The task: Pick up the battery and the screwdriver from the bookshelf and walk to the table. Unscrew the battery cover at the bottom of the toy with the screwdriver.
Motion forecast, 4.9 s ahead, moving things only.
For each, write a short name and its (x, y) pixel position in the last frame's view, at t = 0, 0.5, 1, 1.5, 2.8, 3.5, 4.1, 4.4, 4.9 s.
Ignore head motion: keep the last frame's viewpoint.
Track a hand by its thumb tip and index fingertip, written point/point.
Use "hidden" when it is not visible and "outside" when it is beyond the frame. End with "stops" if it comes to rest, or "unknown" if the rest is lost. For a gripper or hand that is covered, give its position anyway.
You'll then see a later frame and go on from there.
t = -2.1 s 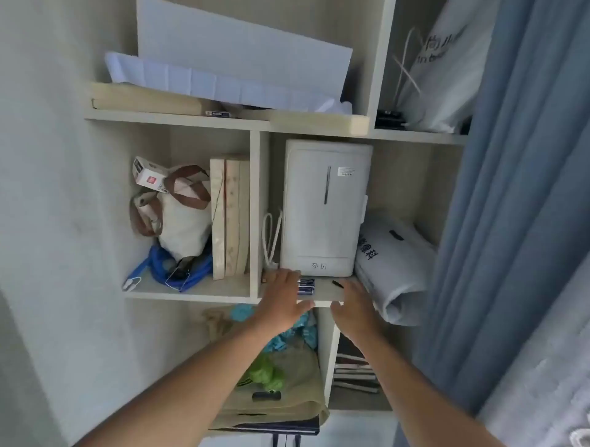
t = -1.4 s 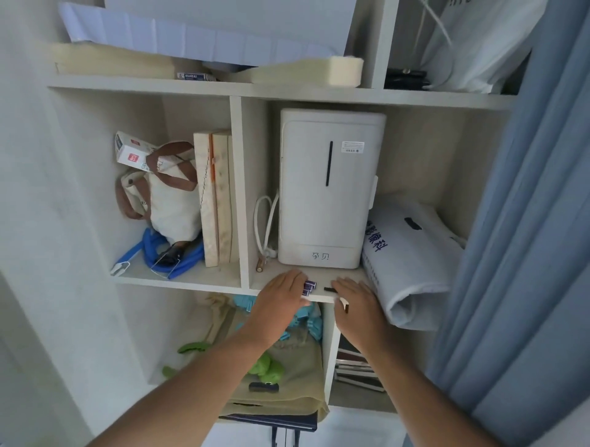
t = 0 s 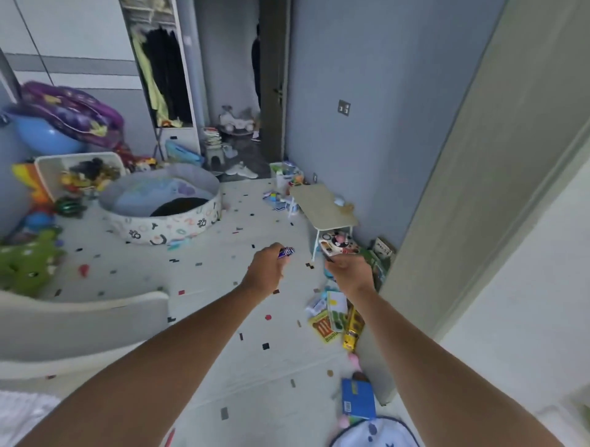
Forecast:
small black-handled screwdriver: (328, 259) (290, 203) (282, 170) (296, 161) (331, 194) (334, 203) (335, 201) (334, 198) (340, 194)
left hand: (284, 258)/(284, 263) (263, 208)/(263, 211) (263, 178)/(264, 180) (280, 165)/(280, 167) (322, 201)/(324, 202) (324, 211)/(330, 209) (325, 210)/(332, 208) (324, 209)/(332, 207) (337, 198)/(341, 193)
right hand: (329, 264)/(334, 279) (292, 207)/(295, 214) (284, 175)/(284, 177) (295, 161)/(295, 162) (330, 195)/(331, 195) (335, 203)/(336, 202) (336, 200)/(336, 199) (335, 198)/(336, 197) (341, 193)/(342, 192)

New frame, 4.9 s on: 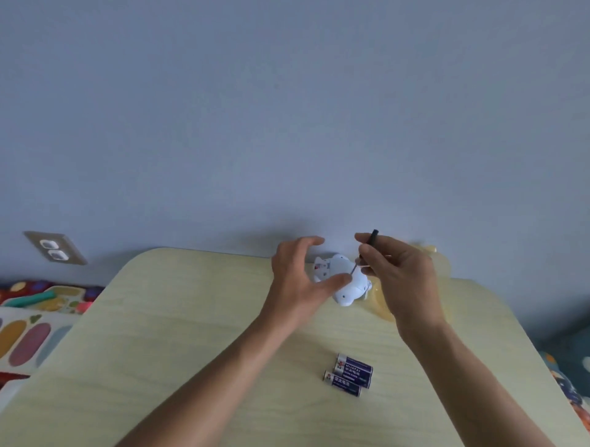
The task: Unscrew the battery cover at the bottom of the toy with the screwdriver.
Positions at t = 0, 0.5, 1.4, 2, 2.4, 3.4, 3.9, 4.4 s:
small black-handled screwdriver: (363, 253) (338, 240) (333, 239) (332, 239) (338, 246) (329, 241) (362, 255) (403, 359)
light blue battery cover: (346, 277) (341, 274) (340, 272) (339, 272) (333, 273) (336, 272) (344, 273) (346, 274)
left hand: (348, 280)/(327, 241) (351, 283)/(338, 254) (354, 281)/(340, 258) (354, 282)/(341, 258) (348, 282)/(342, 262) (350, 282)/(343, 265) (354, 284)/(342, 258) (353, 285)/(341, 256)
right hand: (366, 245)/(358, 234) (341, 235)/(332, 225) (339, 239)/(332, 226) (338, 237)/(329, 227) (329, 230)/(321, 220) (331, 241)/(328, 230) (363, 256)/(356, 241) (403, 371)/(398, 345)

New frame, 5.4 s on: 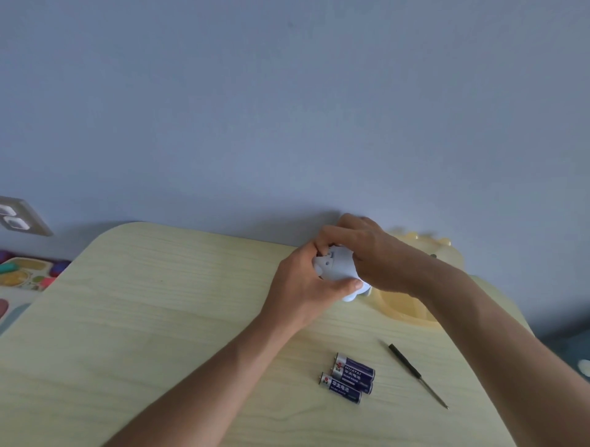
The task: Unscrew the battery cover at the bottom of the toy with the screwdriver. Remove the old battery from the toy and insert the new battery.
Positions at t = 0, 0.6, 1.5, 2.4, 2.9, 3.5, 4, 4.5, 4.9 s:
light blue battery cover: (344, 265) (350, 261) (459, 343) (452, 382) stops
orange and gold AA battery: hidden hidden (350, 262) (343, 259) (344, 260) (345, 257) (343, 258) (401, 281) (401, 308)
right hand: (372, 254)/(323, 253) (352, 261)/(330, 257) (428, 348)/(428, 324) (361, 258)/(334, 244) (360, 253)/(327, 255) (341, 254)/(340, 253) (333, 258)/(333, 255) (406, 262)/(407, 261) (391, 286)/(394, 290)

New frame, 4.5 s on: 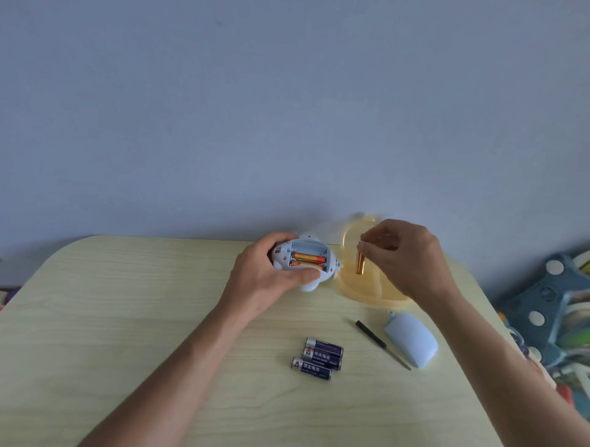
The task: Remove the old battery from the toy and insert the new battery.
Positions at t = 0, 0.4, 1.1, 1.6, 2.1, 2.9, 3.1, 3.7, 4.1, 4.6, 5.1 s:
orange and gold AA battery: (360, 261) (364, 287) hidden hidden hidden hidden hidden (361, 288) stops
orange and gold AA battery: (309, 258) (309, 259) (303, 258) (306, 261) (301, 257) (300, 260) (303, 258) (366, 271) (358, 282) hidden hidden
left hand: (317, 275)/(298, 239) (317, 276)/(298, 239) (314, 274)/(301, 237) (313, 276)/(317, 261) (314, 276)/(314, 252) (320, 277)/(300, 236) (320, 280)/(299, 239) (318, 281)/(299, 241) (320, 286)/(296, 243) (317, 283)/(301, 242) (319, 282)/(302, 239)
right hand: (364, 243)/(364, 242) (354, 267)/(357, 270) (301, 291)/(308, 240) (301, 295)/(306, 249) (296, 295)/(303, 255) (307, 257)/(312, 254) (312, 254)/(318, 255) (370, 253)/(372, 257) (349, 268)/(351, 268) (328, 264)/(293, 260) (325, 266)/(288, 267)

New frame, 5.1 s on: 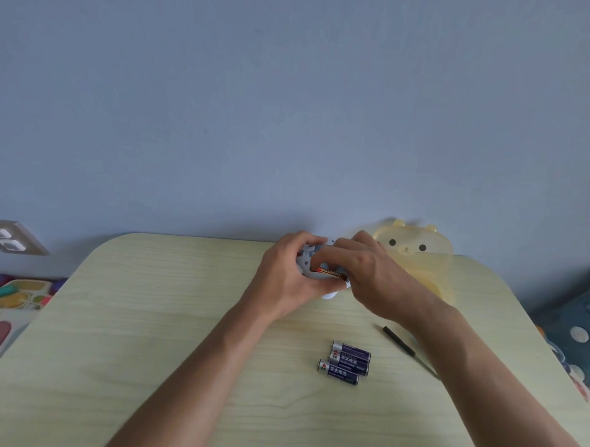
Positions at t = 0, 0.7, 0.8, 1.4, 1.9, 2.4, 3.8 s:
dark blue AA battery: (351, 350) (351, 350) (351, 350) (351, 350) (351, 350) (347, 346) (330, 251)
orange and gold AA battery: (330, 272) (333, 264) (337, 269) (404, 291) (395, 282) (404, 292) (404, 292)
left hand: (346, 285)/(328, 241) (336, 286)/(328, 256) (344, 285)/(330, 251) (346, 286)/(326, 244) (345, 286)/(326, 245) (345, 286)/(327, 244) (347, 284)/(333, 251)
right hand: (351, 269)/(315, 269) (322, 271)/(326, 267) (329, 262)/(335, 259) (378, 264)/(388, 265) (377, 279)/(382, 278) (344, 339)/(322, 331) (334, 254)/(320, 243)

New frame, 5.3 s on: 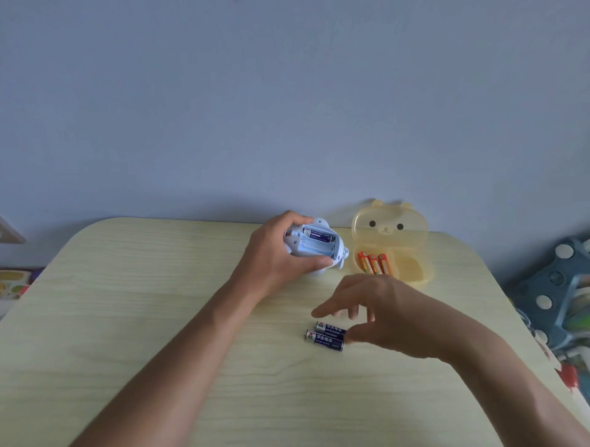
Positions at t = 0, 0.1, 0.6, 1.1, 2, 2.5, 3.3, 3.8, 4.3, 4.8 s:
dark blue AA battery: (332, 331) (330, 329) (331, 309) (322, 234) (317, 241) (316, 243) (315, 241) (314, 244) (310, 242) (305, 239)
dark blue AA battery: (324, 340) (324, 340) (324, 340) (324, 340) (324, 340) (324, 340) (324, 340) (335, 241) (319, 240) (310, 244)
right hand: (339, 335)/(312, 312) (339, 333)/(311, 314) (323, 316)/(318, 310) (329, 238)/(328, 233) (334, 239)/(331, 240) (328, 246)/(323, 245) (300, 374)/(287, 333) (338, 243)/(331, 228) (321, 246)/(312, 235) (318, 248)/(304, 244)

